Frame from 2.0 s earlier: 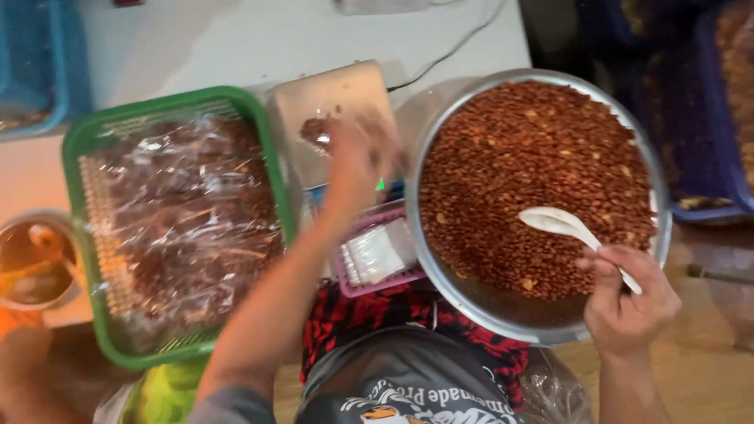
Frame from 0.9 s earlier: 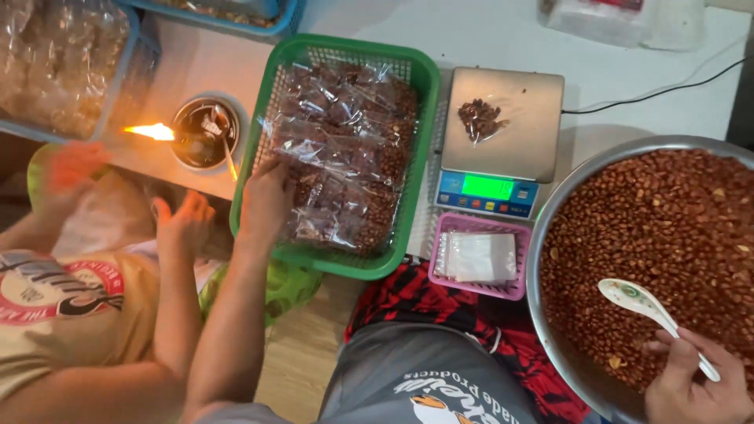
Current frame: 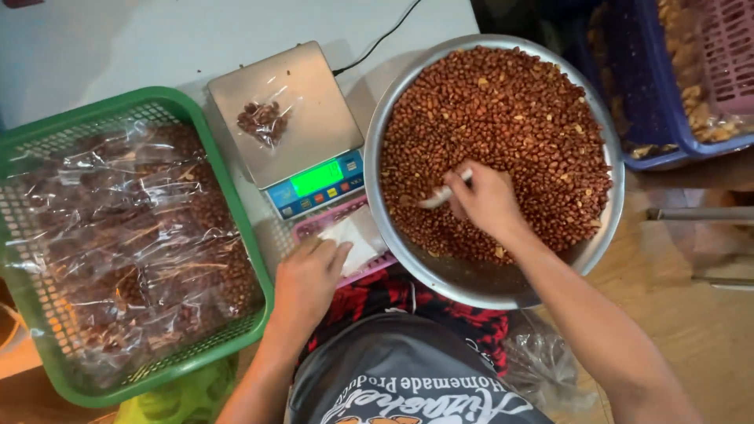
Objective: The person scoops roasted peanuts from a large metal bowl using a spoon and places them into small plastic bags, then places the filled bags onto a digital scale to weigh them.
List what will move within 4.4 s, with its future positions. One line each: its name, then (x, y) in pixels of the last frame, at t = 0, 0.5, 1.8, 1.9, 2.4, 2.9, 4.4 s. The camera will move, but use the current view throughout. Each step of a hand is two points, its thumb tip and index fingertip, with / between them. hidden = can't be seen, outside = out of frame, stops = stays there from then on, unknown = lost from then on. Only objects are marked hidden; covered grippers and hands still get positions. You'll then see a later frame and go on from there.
white plastic spoon: (445, 192) (472, 192) (523, 210) (512, 215) (489, 213) (485, 214) (516, 213)
small clear peanut bag: (264, 120) (264, 120) (264, 90) (264, 88) (45, 266) hidden hidden
small clear peanut bag: hidden (396, 212) (285, 119) (271, 126) stops
left hand: (351, 248)/(332, 265) (375, 214)/(383, 211) (293, 87)/(284, 100) (283, 90)/(275, 100) (16, 307)/(54, 280) (243, 263)/(254, 250) (449, 209)/(444, 192)
right hand: (447, 176)/(452, 188) (501, 188)/(492, 186) (554, 230)/(551, 223) (541, 234)/(538, 227) (519, 220)/(518, 217) (514, 217)/(510, 214) (544, 210)/(534, 209)

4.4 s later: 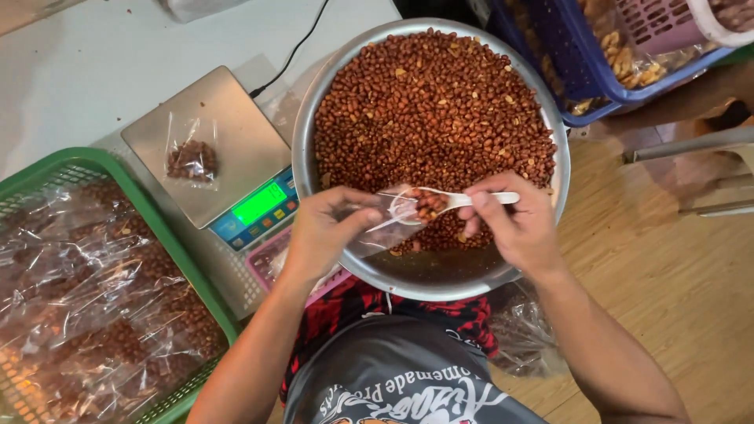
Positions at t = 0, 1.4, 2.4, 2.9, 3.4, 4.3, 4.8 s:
white plastic spoon: (451, 201) (426, 208) (411, 223) (391, 185) (457, 198) (445, 206) (374, 190)
small clear peanut bag: (192, 157) outside hidden hidden hidden hidden hidden
small clear peanut bag: (389, 221) (194, 159) (194, 159) (194, 159) (194, 159) (145, 175) (99, 190)
small clear peanut bag: hidden hidden hidden (283, 255) (374, 211) (211, 155) (193, 155)
left hand: (381, 212)/(376, 195) (17, 393)/(27, 375) (318, 261)/(307, 263) (277, 263)/(275, 261) (361, 208)/(356, 203) (202, 120)/(200, 136) (132, 201)/(26, 187)
right hand: (476, 193)/(469, 193) (453, 205)/(454, 204) (411, 206)/(420, 207) (412, 174)/(405, 177) (491, 186)/(480, 187) (475, 221)/(473, 210) (380, 190)/(387, 189)

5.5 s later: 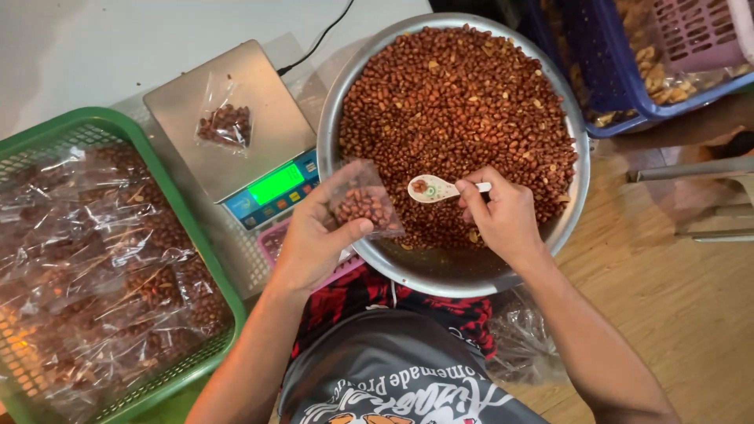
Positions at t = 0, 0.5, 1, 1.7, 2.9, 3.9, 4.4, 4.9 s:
white plastic spoon: (445, 188) (442, 180) (479, 194) (389, 190) (446, 160) (391, 187) (415, 188) (445, 154)
small clear peanut bag: (363, 205) (404, 211) (244, 124) (219, 136) stops
small clear peanut bag: (226, 124) (226, 124) (233, 154) (244, 209) (370, 207) (306, 209) (334, 205) (366, 201)
left hand: (378, 227)/(359, 162) (411, 236)/(405, 174) (236, 78)/(235, 99) (269, 227)/(153, 155) (378, 234)/(364, 163) (323, 228)/(306, 173) (348, 229)/(332, 170) (368, 227)/(362, 171)
right hand: (460, 182)/(461, 194) (467, 207)/(462, 205) (511, 203)/(509, 197) (400, 187)/(406, 186) (474, 157)/(474, 160) (401, 180)/(408, 185) (425, 181)/(432, 188) (472, 155)/(472, 154)

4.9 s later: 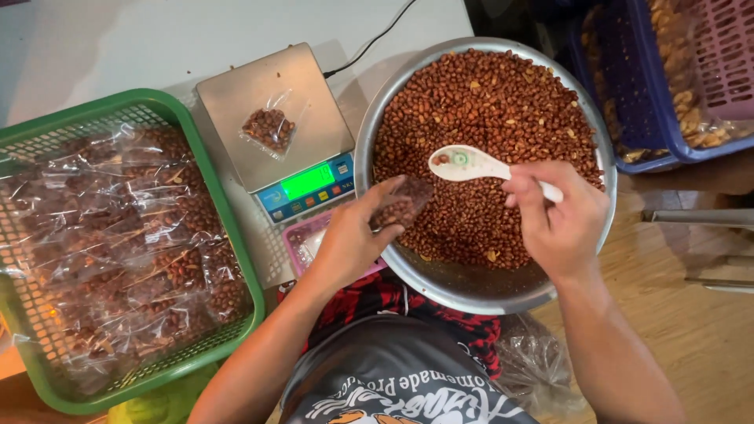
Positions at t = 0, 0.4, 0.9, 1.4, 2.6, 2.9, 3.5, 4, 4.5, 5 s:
white plastic spoon: (488, 168) (503, 176) (479, 214) (452, 222) (436, 180) (472, 199) (470, 212) (526, 210) (495, 222) (468, 202)
small clear peanut bag: (271, 127) (271, 127) (196, 93) (167, 263) hidden hidden hidden hidden hidden hidden
small clear peanut bag: (401, 206) (376, 184) (272, 129) (272, 129) (272, 129) (272, 129) (272, 129) (222, 128) (145, 126) (29, 344)
small clear peanut bag: hidden hidden hidden hidden (326, 243) (389, 219) (455, 209) (292, 121) (269, 128) (269, 128)
left hand: (400, 231)/(401, 176) (363, 181)/(372, 184) (196, 93)/(196, 87) (165, 267)/(172, 264) (331, 256)/(313, 255) (369, 216)/(377, 215) (452, 244)/(453, 200) (293, 103)/(276, 85) (120, 114)/(114, 115) (4, 365)/outside
right hand: (515, 172)/(514, 172) (537, 202)/(535, 201) (510, 222)/(506, 213) (476, 225)/(474, 223) (448, 175)/(443, 178) (504, 195)/(494, 193) (493, 235)/(480, 232) (556, 234)/(557, 225) (526, 230)/(524, 228) (494, 202)/(495, 202)

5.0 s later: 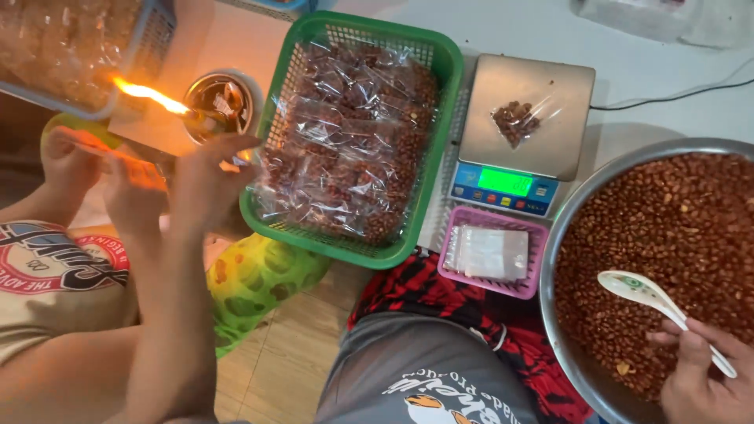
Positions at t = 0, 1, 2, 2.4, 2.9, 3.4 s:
white plastic spoon: (657, 300) (608, 268) (722, 343) outside (697, 345) (620, 270)
small clear peanut bag: (517, 121) (517, 121) (517, 121) (517, 121) (531, 96) (586, 178)
small clear peanut bag: hidden hidden (651, 296) (666, 310) (522, 126) (581, 118)
left hand: (254, 167)/(259, 142) (502, 250)/(497, 246) (649, 286)/(645, 272) (657, 322)/(677, 309) (543, 99)/(523, 117) (597, 211)/(585, 128)
right hand: (696, 320)/(690, 321) (628, 261)/(625, 271) outside/(746, 353) outside (724, 379)/(722, 371) (626, 276)/(634, 280)

